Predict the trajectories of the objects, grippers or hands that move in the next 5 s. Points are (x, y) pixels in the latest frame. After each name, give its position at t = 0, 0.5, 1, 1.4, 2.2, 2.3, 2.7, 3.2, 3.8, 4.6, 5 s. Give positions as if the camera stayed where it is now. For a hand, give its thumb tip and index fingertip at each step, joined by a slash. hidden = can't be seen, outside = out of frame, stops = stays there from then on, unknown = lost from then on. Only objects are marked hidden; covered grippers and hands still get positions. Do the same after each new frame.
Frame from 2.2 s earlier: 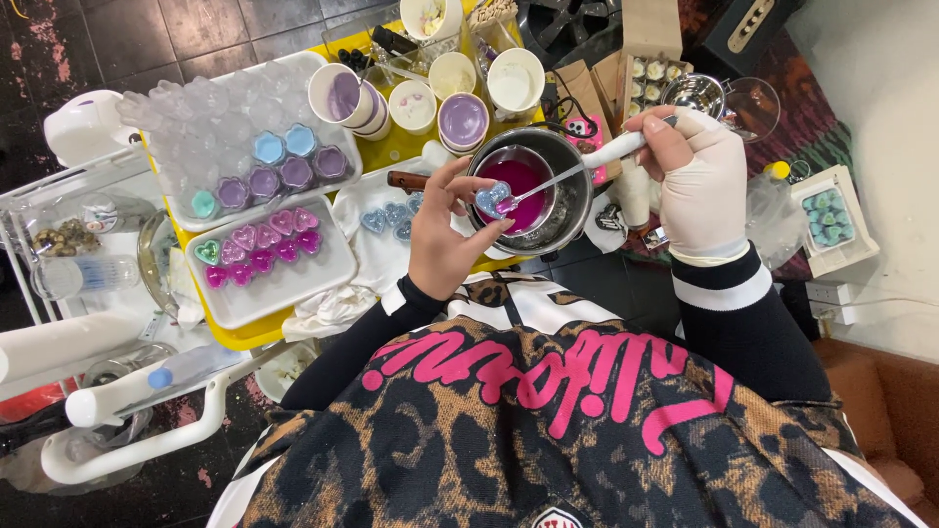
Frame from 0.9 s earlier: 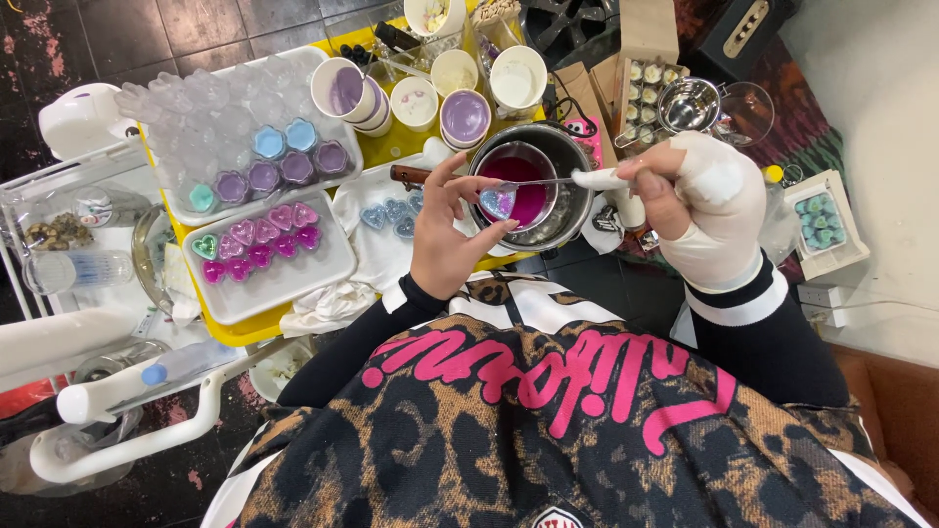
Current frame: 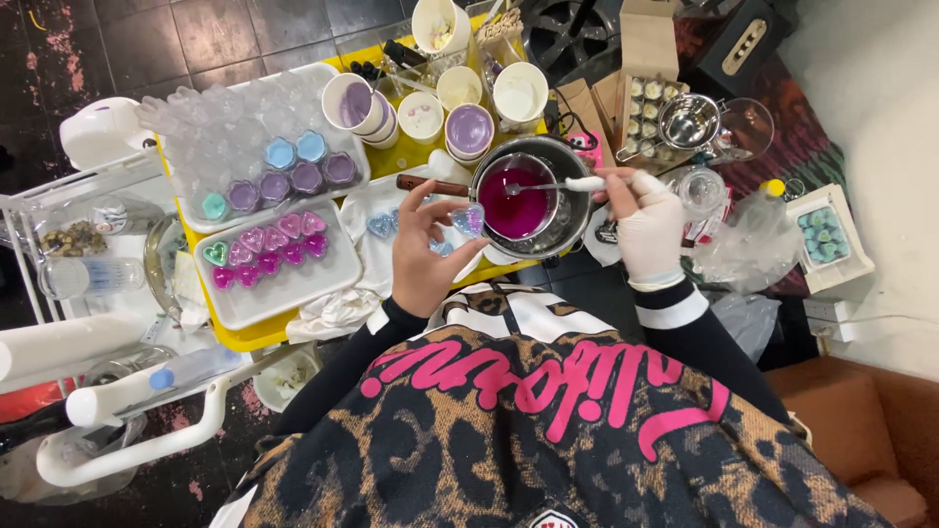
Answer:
glittery heart-shaped mold: (468, 220) (446, 215) (458, 214) (457, 213) (451, 213) (452, 213) (449, 210) (448, 211) (448, 220) (441, 213) (435, 211)
long metal spoon with white handle: (566, 185) (550, 172) (540, 168) (540, 168) (540, 168) (540, 168) (540, 168) (540, 168) (519, 168) (496, 143) (500, 142)
left hand: (483, 244)/(431, 184) (464, 237)/(415, 177) (471, 243)/(431, 176) (471, 241)/(429, 176) (467, 239)/(423, 179) (467, 239)/(424, 179) (465, 236)/(420, 177) (466, 234)/(418, 178) (463, 248)/(434, 196) (456, 238)/(416, 181) (450, 235)/(408, 184)
right hand: (615, 176)/(600, 171) (604, 176)/(605, 168) (523, 257)/(530, 260) (518, 258)/(542, 256) (524, 261)/(547, 253) (524, 265)/(552, 255) (527, 263)/(543, 269) (551, 247)/(567, 249) (559, 165)/(544, 166) (531, 146)/(536, 140) (548, 118)/(539, 128)

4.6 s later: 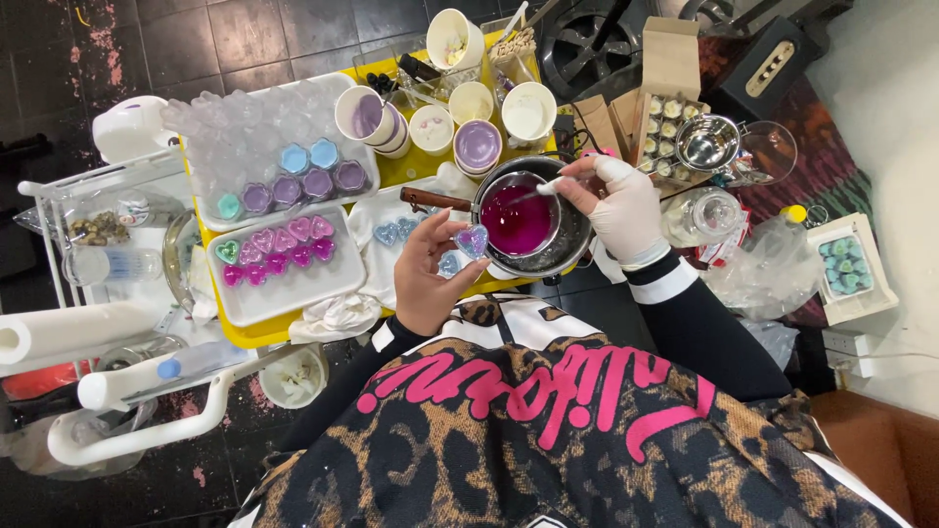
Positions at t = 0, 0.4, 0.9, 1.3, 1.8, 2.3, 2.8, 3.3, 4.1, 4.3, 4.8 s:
glittery heart-shaped mold: (471, 241) (465, 239) (468, 240) (472, 237) (492, 224) (506, 221) (513, 225) stops
long metal spoon with white handle: (543, 189) (546, 187) (551, 187) (558, 184) (594, 170) (608, 165) (584, 185) (573, 184) (534, 224) (537, 243) (622, 178)
left hand: (484, 265)/(448, 210) (478, 262)/(440, 211) (480, 265)/(441, 212) (482, 263)/(445, 210) (502, 244)/(466, 190) (512, 243)/(481, 186) (518, 250)/(487, 189) (520, 255)/(490, 194) (519, 254)/(483, 191) stops
right hand: (563, 180)/(568, 173) (582, 154)/(571, 161) (587, 148)/(575, 158) (600, 144)/(587, 153) (646, 127)/(632, 136) (669, 109)/(653, 120) (640, 126)/(622, 140) (627, 115)/(611, 133) (603, 177)/(604, 181) (607, 210)/(616, 209) (714, 129)/(695, 135)

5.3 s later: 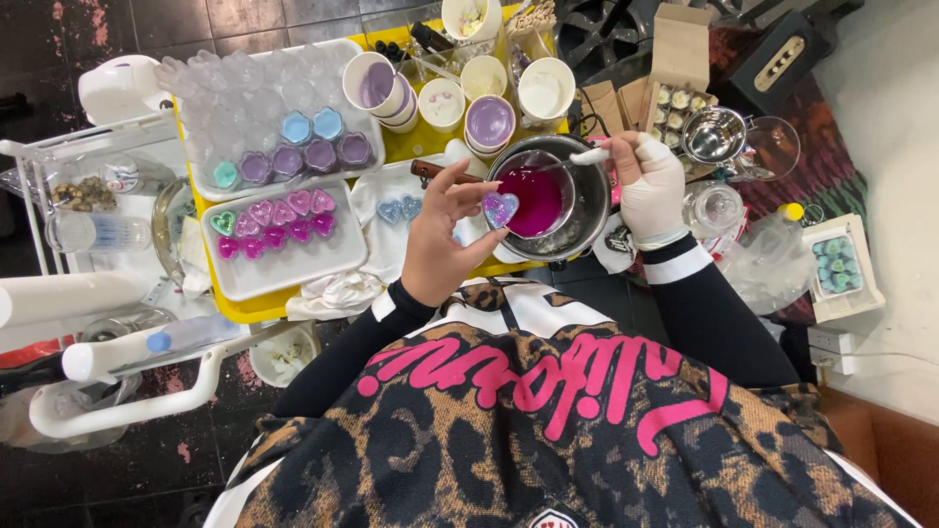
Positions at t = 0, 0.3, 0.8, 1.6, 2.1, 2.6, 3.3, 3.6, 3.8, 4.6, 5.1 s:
long metal spoon with white handle: (574, 160) (572, 174) (589, 167) (604, 152) (591, 152) (590, 148) (574, 181) (610, 162) (633, 156) (588, 158) (564, 168)
left hand: (502, 233)/(463, 160) (501, 233)/(463, 161) (503, 228)/(464, 159) (514, 217)/(481, 150) (516, 221)/(483, 152) (516, 224)/(483, 154) (517, 224)/(479, 154) (513, 224)/(479, 152) (512, 224)/(478, 152) (514, 228)/(478, 154) (513, 232)/(473, 161)
right hand: (617, 141)/(605, 144) (614, 135)/(601, 141) (636, 126)/(623, 134) (665, 96)/(647, 114) (640, 96)/(625, 114) (639, 91)/(626, 107) (614, 171)/(614, 175) (680, 130)/(662, 143) (717, 118)/(701, 129) (639, 134)/(621, 140) (604, 135)/(591, 140)

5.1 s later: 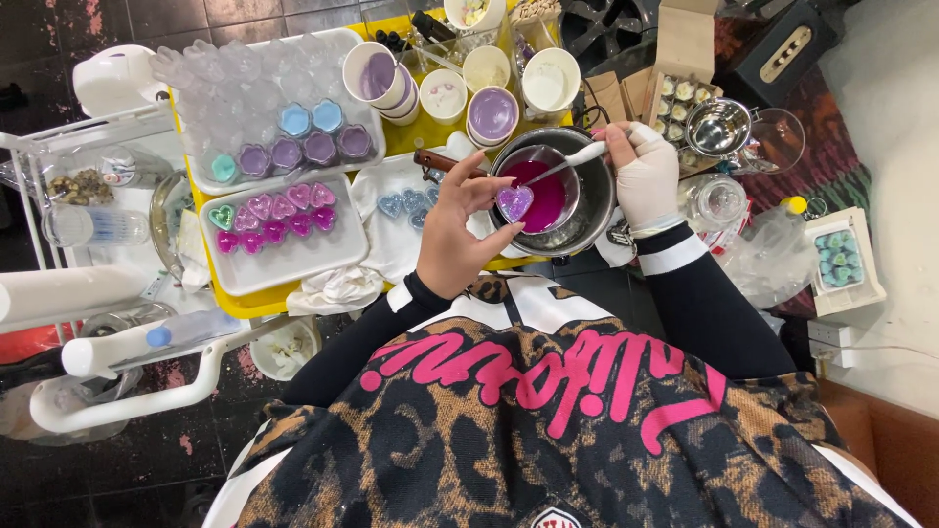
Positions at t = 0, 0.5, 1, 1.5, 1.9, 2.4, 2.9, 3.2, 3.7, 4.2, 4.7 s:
long metal spoon with white handle: (569, 161) (576, 164) (580, 153) (579, 157) (576, 162) (589, 154) (614, 144) (608, 147) (594, 147) (597, 140) (583, 165)
right hand: (611, 128)/(598, 133) (617, 126)/(603, 132) (627, 118)/(611, 126) (621, 120)/(609, 125) (615, 122)/(601, 130) (637, 112)/(621, 123) (677, 93)/(659, 108) (672, 94)/(653, 108) (647, 88)/(631, 106) (646, 79)/(632, 98) (629, 135)/(627, 145)

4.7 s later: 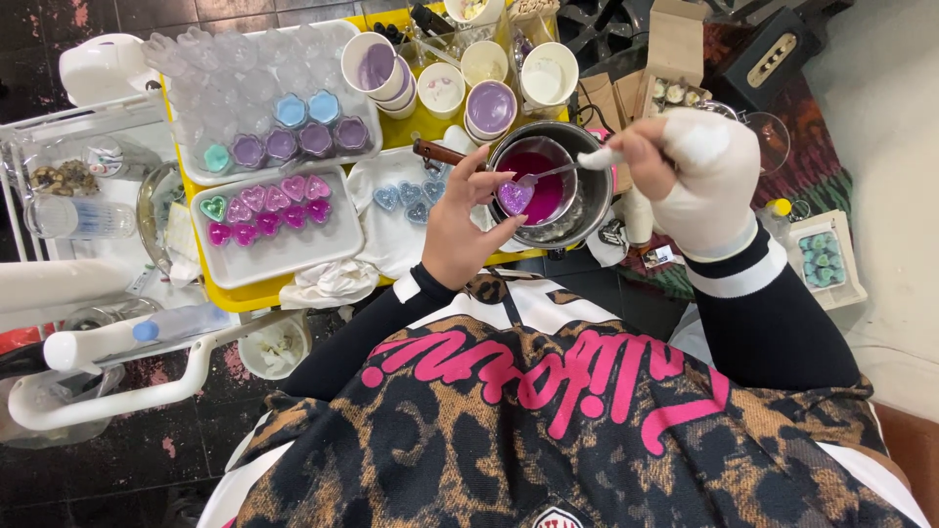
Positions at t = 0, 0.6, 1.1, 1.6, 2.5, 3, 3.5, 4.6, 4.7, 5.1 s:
long metal spoon with white handle: (582, 163) (638, 154) (606, 153) (601, 153) (572, 164) (578, 160) (617, 140) (602, 152) (600, 154) (594, 160)
left hand: (521, 219)/(483, 145) (520, 221)/(483, 146) (514, 227)/(477, 145) (512, 232)/(469, 146) (514, 226)/(469, 141) (509, 221)/(461, 138) (508, 213)/(462, 136) (521, 211)/(475, 131) stops
right hand: (628, 133)/(626, 142) (722, 124)/(702, 134) (661, 129)/(645, 133) (653, 130)/(639, 130) (615, 127)/(600, 134) (625, 126)/(610, 136) (681, 104)/(667, 112) (667, 107)/(648, 120) (666, 110)/(646, 121) (659, 122)/(640, 134)

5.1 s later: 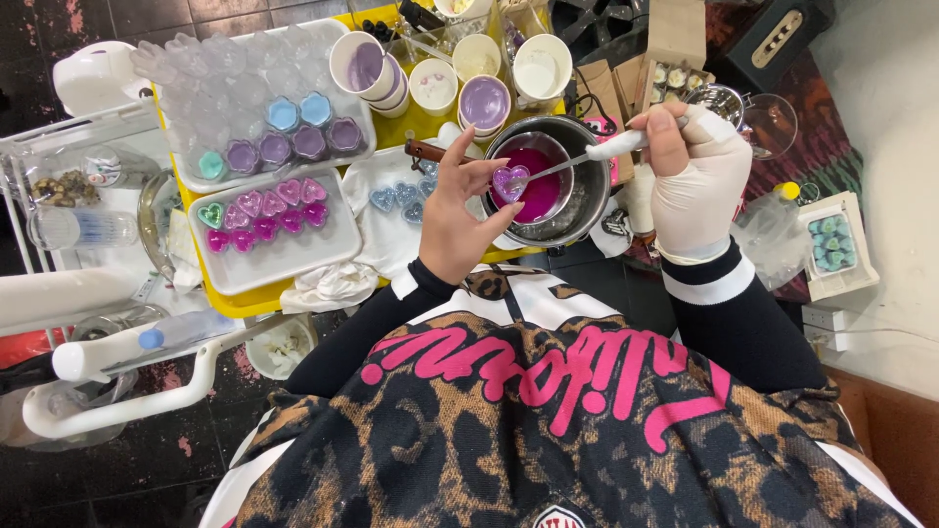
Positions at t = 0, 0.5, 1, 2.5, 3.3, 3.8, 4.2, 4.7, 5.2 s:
long metal spoon with white handle: (590, 154) (580, 161) (591, 185) (586, 154) (609, 146) (598, 152) (600, 153) (591, 163) (590, 173)
left hand: (517, 208)/(468, 128) (518, 208)/(468, 129) (517, 210)/(467, 132) (501, 207)/(446, 134) (514, 211)/(468, 136) (516, 214)/(471, 139) stops
right hand: (656, 113)/(637, 125) (642, 136)/(629, 140) (655, 178)/(645, 191) (636, 114)/(622, 123) (682, 96)/(665, 109) (663, 104)/(642, 116) (664, 113)/(650, 115) (651, 128)/(642, 126) (648, 156)/(642, 172)

